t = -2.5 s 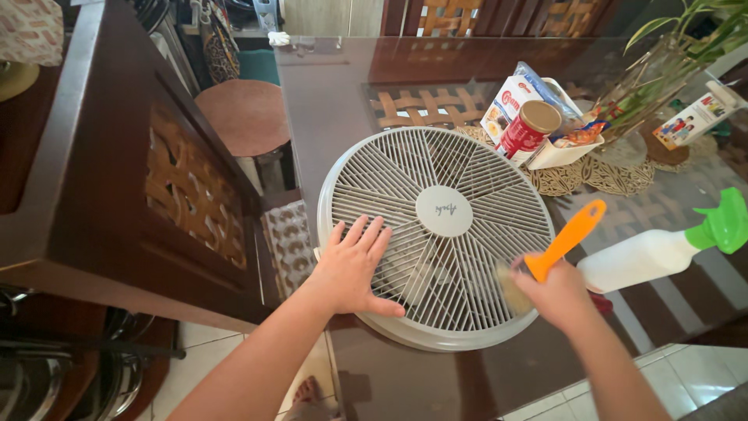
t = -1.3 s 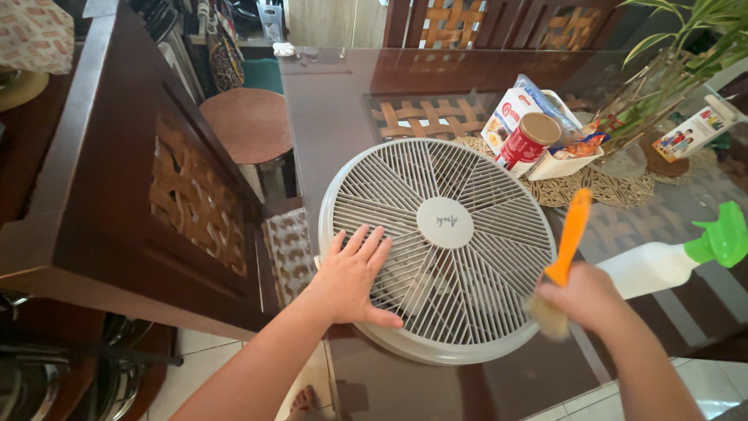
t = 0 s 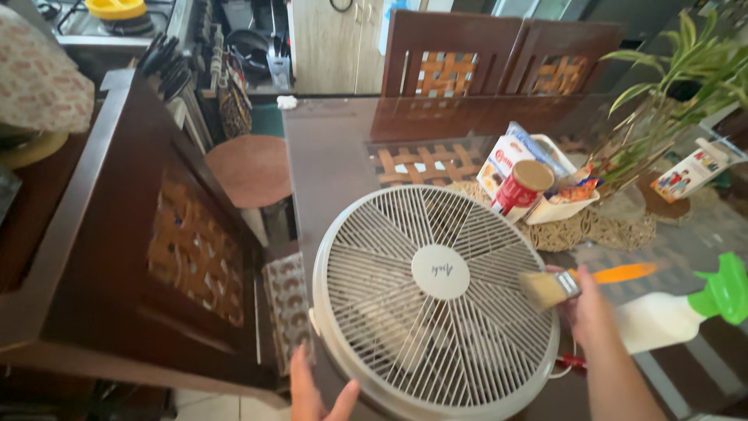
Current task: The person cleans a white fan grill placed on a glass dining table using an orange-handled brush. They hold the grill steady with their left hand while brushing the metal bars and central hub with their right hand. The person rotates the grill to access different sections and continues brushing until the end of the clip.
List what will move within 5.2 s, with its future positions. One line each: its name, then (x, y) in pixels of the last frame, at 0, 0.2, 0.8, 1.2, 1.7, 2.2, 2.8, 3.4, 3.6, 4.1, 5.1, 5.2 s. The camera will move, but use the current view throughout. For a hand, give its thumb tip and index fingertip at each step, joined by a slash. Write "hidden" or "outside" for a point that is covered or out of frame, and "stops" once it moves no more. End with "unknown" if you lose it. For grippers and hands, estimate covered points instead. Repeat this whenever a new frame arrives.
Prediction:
round white fan grill: (438, 290) (438, 294) (421, 273) (435, 292) (434, 295) stops
orange-handled brush: (581, 281) (567, 280) (589, 346) outside outside (477, 334) (474, 365) (474, 313) (468, 319) (463, 355) (475, 339) (480, 334)
left hand: (354, 381)/(300, 346) (356, 380)/(302, 347) (299, 292)/(282, 254) (330, 256)/(323, 221) (351, 259)/(324, 225) (395, 313)/(388, 272) stops
right hand: (583, 266)/(548, 268) (570, 269)/(540, 266) (595, 333)/(562, 309) (582, 411)/(546, 379) (599, 383)/(576, 366) (446, 333)/(452, 319) (442, 364)/(447, 366) (448, 307)/(452, 301) (439, 314)/(445, 309) (430, 336)/(438, 335) (447, 332)/(452, 337) (453, 338)/(456, 346)

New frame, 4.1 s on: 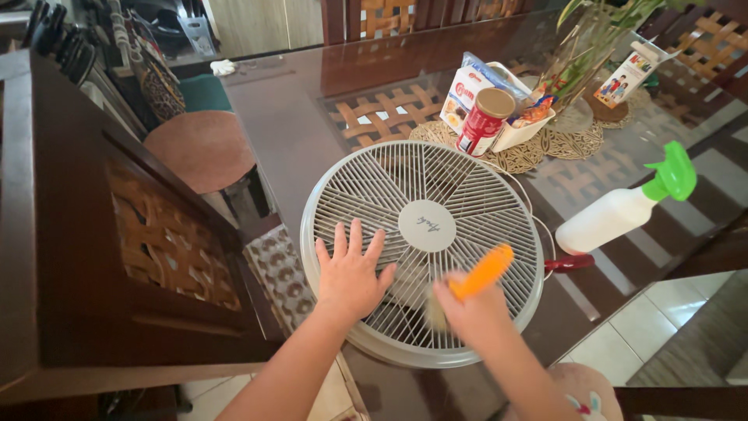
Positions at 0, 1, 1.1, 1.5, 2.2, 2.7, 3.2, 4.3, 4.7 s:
orange-handled brush: (466, 287) (472, 270) (475, 265) (490, 242) (496, 269) (494, 267) (496, 295) (528, 288) (548, 281)
right hand: (434, 277)/(440, 274) (446, 270)/(450, 273) (451, 274)/(455, 281) (459, 249)/(458, 257) (468, 269)/(466, 275) (464, 276)/(464, 284) (463, 299)/(468, 305) (495, 292)/(495, 299) (518, 278)/(516, 281)

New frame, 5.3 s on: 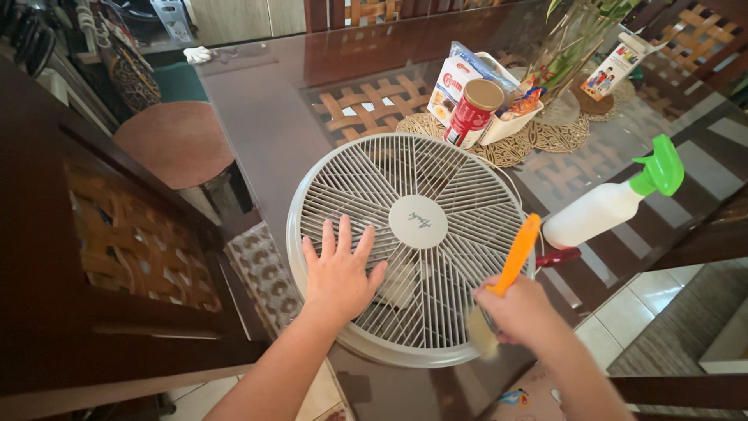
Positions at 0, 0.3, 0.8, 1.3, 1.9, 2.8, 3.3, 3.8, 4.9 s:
round white fan grill: (415, 239) (415, 237) (422, 236) (425, 225) (418, 231) stops
orange-handled brush: (501, 288) (500, 280) (555, 225) (557, 293) (550, 280) (455, 229) (458, 234) (453, 274) (484, 283)
left hand: (384, 265)/(368, 226) (384, 263)/(368, 224) (346, 283)/(291, 262) (326, 221)/(290, 188) (351, 222)/(320, 183) (394, 262)/(371, 220) stops
right hand: (482, 288)/(482, 294) (481, 282)/(480, 288) (562, 201)/(523, 214) (576, 274)/(536, 263) (550, 255)/(515, 256) (430, 231)/(430, 240) (434, 228)/(432, 234) (427, 264)/(427, 273) (461, 272)/(455, 282)

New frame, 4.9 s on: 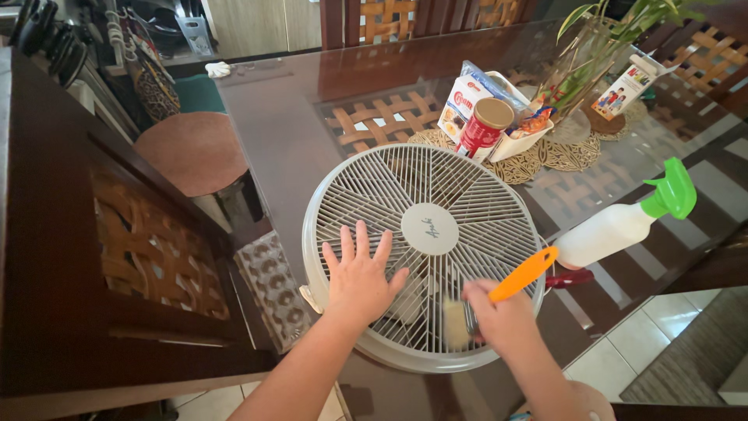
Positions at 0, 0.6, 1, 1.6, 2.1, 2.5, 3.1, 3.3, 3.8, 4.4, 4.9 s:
orange-handled brush: (496, 296) (497, 268) (531, 301) (525, 271) (482, 288) (492, 271) (557, 252) (561, 274) (552, 334) (464, 276) (469, 290)
left hand: (405, 272)/(384, 230) (404, 272)/(383, 230) (404, 270)/(385, 230) (405, 272)/(385, 230) (402, 272)/(382, 229) (402, 270)/(383, 227) (342, 278)/(301, 259) (330, 258)/(284, 234) (333, 226)/(306, 191) (367, 251)/(344, 215) (367, 251)/(344, 214)
right hand: (472, 284)/(466, 293) (475, 256)/(473, 262) (505, 295)/(500, 300) (490, 265)/(489, 269) (455, 274)/(454, 284) (471, 264)/(462, 270) (568, 233)/(529, 237) (574, 253)/(538, 249) (574, 314)/(540, 302) (437, 266)/(438, 264) (437, 283)/(441, 296)

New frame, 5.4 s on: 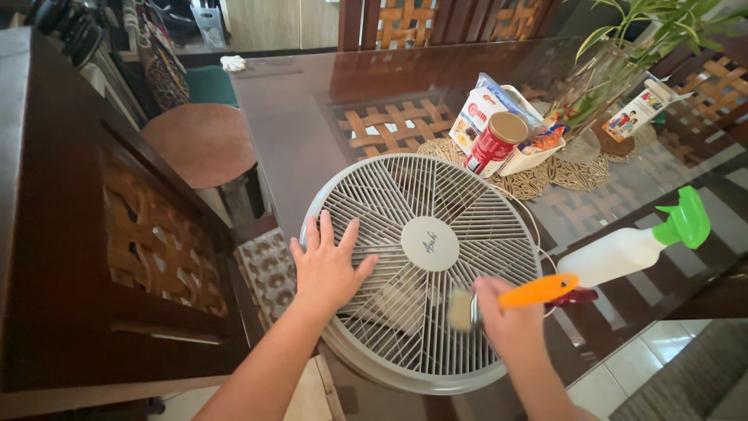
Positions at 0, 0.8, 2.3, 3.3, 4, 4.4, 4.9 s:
round white fan grill: (428, 261) (427, 262) (570, 96) (431, 287) (433, 282) stops
orange-handled brush: (507, 299) (507, 252) outside (505, 293) (447, 326) (443, 327) (395, 352)
left hand: (375, 260)/(353, 220) (373, 260)/(351, 221) (341, 88)/(347, 96) (298, 274)/(323, 274) (306, 295)/(313, 272) (308, 298)/(313, 272) (312, 279)/(318, 262)
right hand: (484, 290)/(481, 289) (474, 244)/(476, 241) outside (486, 278)/(472, 278) (408, 340)/(405, 310) (419, 334)/(420, 309) (374, 355)/(374, 338)

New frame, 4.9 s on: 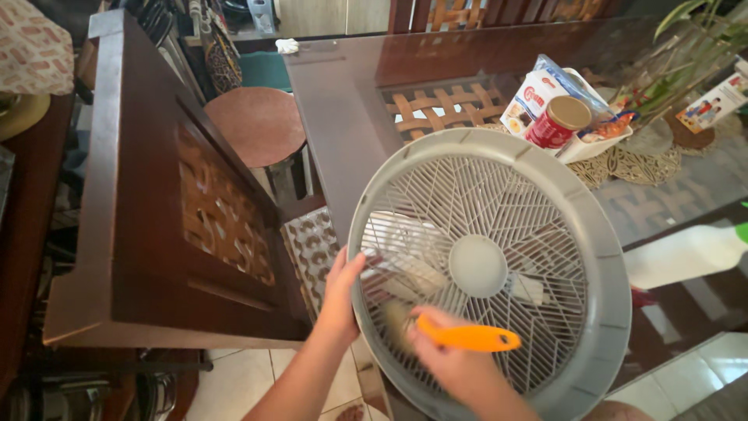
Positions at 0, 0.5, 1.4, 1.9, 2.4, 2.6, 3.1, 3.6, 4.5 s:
orange-handled brush: (438, 333) (449, 321) (427, 325) (443, 297) (427, 320) (446, 295) (502, 299) (482, 307) (479, 272)
left hand: (360, 257)/(365, 241) (356, 248)/(365, 238) (356, 240)/(375, 245) stops
right hand: (417, 334)/(417, 318) (415, 324)/(418, 312) (404, 314)/(405, 308) (409, 308)/(409, 301) (404, 328)/(404, 308) (422, 307)/(422, 293) (467, 299)/(467, 291) (458, 284)/(468, 281) (436, 269)/(443, 282)

